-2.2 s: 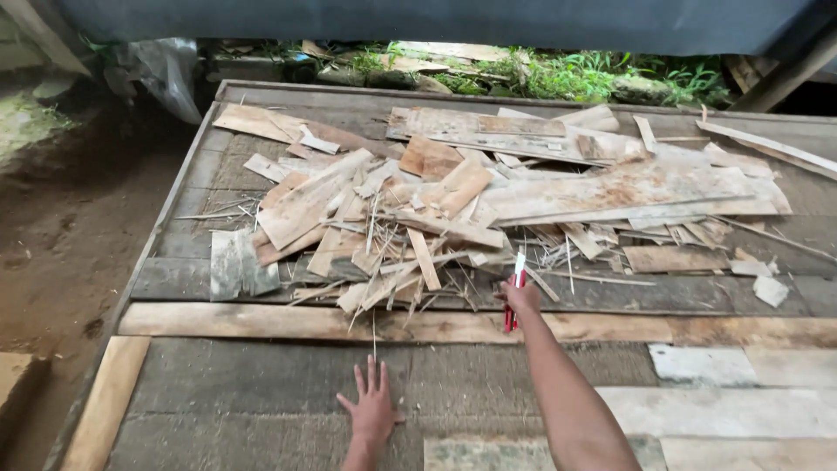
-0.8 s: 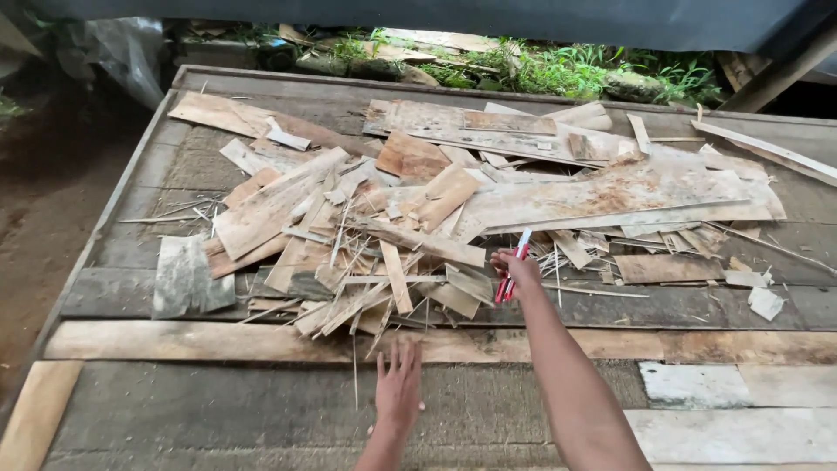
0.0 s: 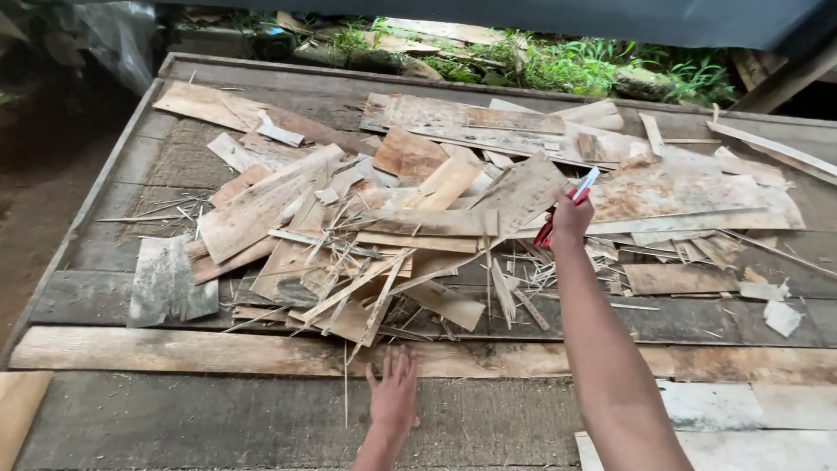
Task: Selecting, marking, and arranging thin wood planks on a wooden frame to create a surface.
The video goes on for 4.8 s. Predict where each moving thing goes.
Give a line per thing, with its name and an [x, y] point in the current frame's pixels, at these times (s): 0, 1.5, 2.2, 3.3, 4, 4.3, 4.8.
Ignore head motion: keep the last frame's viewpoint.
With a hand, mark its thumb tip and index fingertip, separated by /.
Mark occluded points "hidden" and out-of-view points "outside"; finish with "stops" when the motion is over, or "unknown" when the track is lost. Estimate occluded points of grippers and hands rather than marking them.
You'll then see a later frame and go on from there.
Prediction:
red utility knife: [568, 207] [623, 221] [622, 369] outside outside outside outside
long rust-stained veneer plank: [628, 198] [686, 175] [785, 330] outside outside outside outside
grey-brown veneer scrap: [490, 220] [374, 319] stops
left hand: [413, 417]/[416, 351] [397, 384]/[414, 353] [497, 393]/[519, 366] outside outside outside outside
right hand: [557, 189]/[562, 197] [625, 206]/[637, 200] [623, 335]/[630, 343] outside outside outside outside

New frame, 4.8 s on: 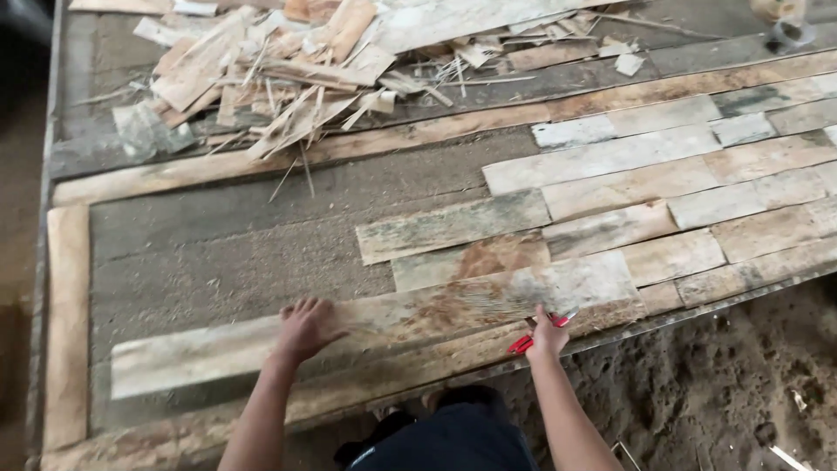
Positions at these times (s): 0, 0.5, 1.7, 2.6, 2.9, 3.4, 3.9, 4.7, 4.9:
red utility knife: [541, 334] [540, 347] [437, 279] [302, 265] [326, 269] [281, 259] [284, 265] [290, 268] [288, 259]
long rust-stained veneer plank: [379, 323] [376, 340] [153, 383] [53, 378] [66, 373] [65, 373] [70, 370] stops
left hand: [347, 332]/[332, 308] [350, 379]/[341, 326] [225, 313]/[220, 324] [247, 289]/[237, 262] [278, 286]/[263, 258] stops
right hand: [538, 305]/[549, 313] [531, 321]/[542, 325] [411, 262]/[417, 266] [289, 282]/[301, 263] [309, 272]/[322, 275] [276, 272]/[287, 275] [281, 280]/[291, 280] [286, 283]/[298, 288] [283, 274]/[294, 279]

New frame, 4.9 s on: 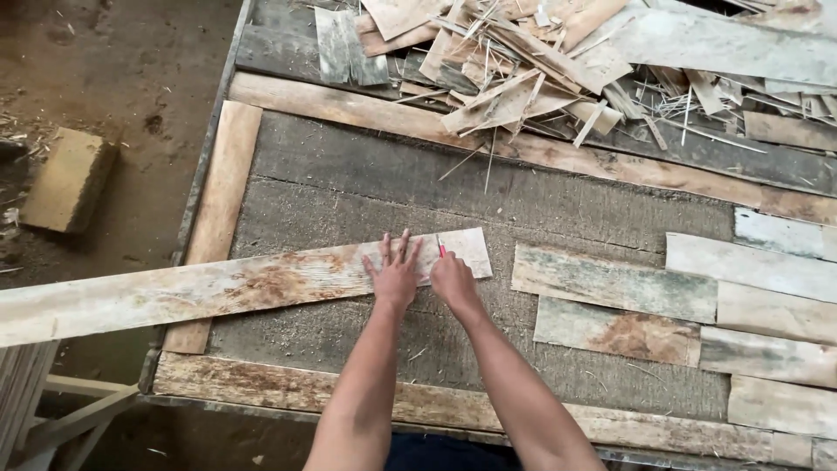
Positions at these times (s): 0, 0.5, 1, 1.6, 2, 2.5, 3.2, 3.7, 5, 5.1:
red utility knife: [443, 253] [439, 250] [442, 288] [443, 259] [440, 247] [440, 256] [448, 301] [442, 245] [443, 280] [443, 292]
right hand: [436, 268]/[439, 274] [432, 269]/[434, 272] [435, 312]/[443, 309] [437, 276]/[441, 282] [433, 268]/[436, 272] [433, 277]/[438, 280] [444, 314]/[445, 325] [436, 264]/[439, 273] [436, 304]/[439, 307] [441, 312]/[444, 314]

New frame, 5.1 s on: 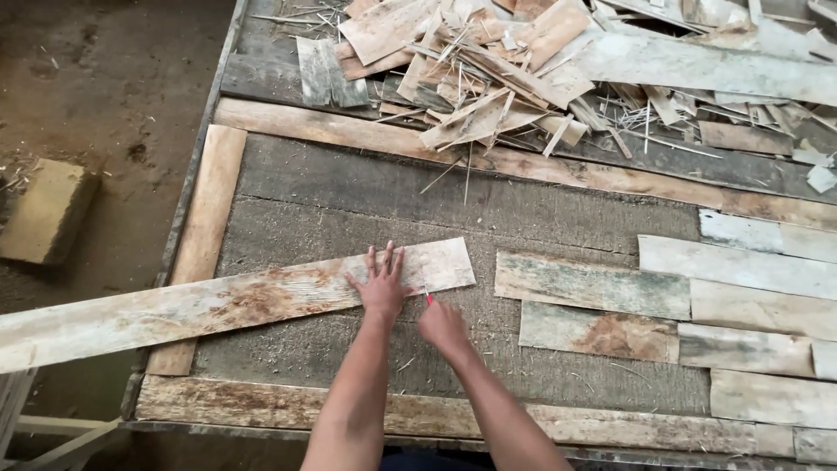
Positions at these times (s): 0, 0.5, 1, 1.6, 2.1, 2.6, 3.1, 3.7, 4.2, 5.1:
red utility knife: [429, 301] [429, 278] [423, 260] [430, 300] [426, 267] [425, 257] [426, 260] [428, 285] [436, 278] [428, 282]
long rust-stained veneer plank: [213, 306] [207, 304] [199, 308] [206, 310] [201, 311] stops
right hand: [427, 320]/[431, 323] [426, 294]/[428, 300] [417, 279]/[422, 281] [433, 319]/[429, 325] [427, 280]/[433, 268] [426, 276]/[432, 259] [422, 280]/[424, 276] [427, 305]/[429, 307] [436, 293]/[443, 284] [430, 296]/[432, 295]

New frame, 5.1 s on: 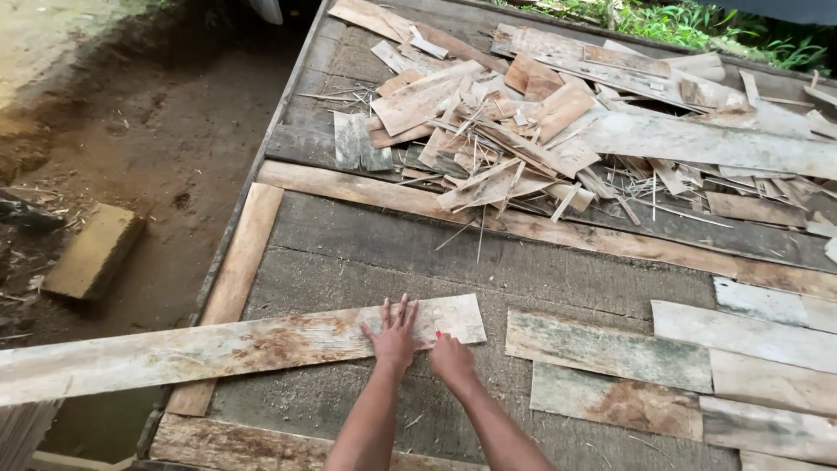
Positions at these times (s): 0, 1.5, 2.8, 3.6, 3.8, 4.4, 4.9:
red utility knife: [438, 335] [491, 347] [508, 397] outside outside outside outside
long rust-stained veneer plank: [220, 349] [227, 355] [256, 363] [460, 419] [495, 429] [505, 431] [513, 433]
small pale square veneer offcut: hidden [461, 356] [467, 117] stops
left hand: [423, 345]/[416, 304] [439, 358]/[437, 327] [463, 415]/[474, 353] outside/[577, 417] outside/[619, 429] outside/[576, 421] outside/[591, 429]
right hand: [440, 350]/[441, 349] [477, 352]/[482, 355] [485, 381]/[492, 374] [689, 470]/[696, 470] outside outside outside

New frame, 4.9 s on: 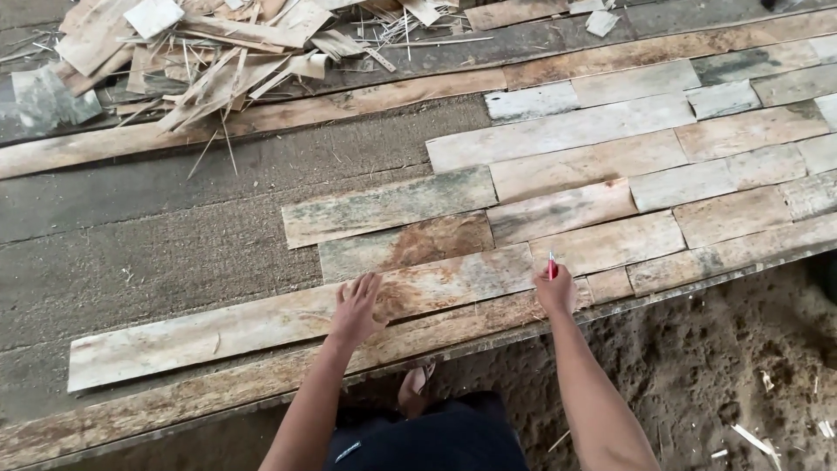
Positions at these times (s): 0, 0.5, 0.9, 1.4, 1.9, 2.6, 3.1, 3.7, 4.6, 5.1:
red utility knife: [552, 268] [553, 269] [551, 271] [518, 264] [503, 303] [483, 302] [453, 268] [320, 307] [300, 315] [300, 317]
left hand: [385, 326]/[381, 279] [385, 327]/[383, 280] [388, 330]/[384, 285] [370, 333]/[367, 298] [363, 331]/[361, 292] [363, 332]/[359, 294] [351, 330]/[345, 298] [243, 343]/[235, 337] [234, 366]/[229, 317] [231, 367]/[227, 318]
right hand: [534, 281]/[541, 275] [535, 282]/[542, 276] [535, 284]/[541, 276] [510, 268]/[510, 267] [490, 306]/[494, 312] [468, 316]/[477, 322] [440, 269]/[441, 271] [315, 321]/[317, 303] [303, 355]/[293, 299] [303, 354]/[294, 300]

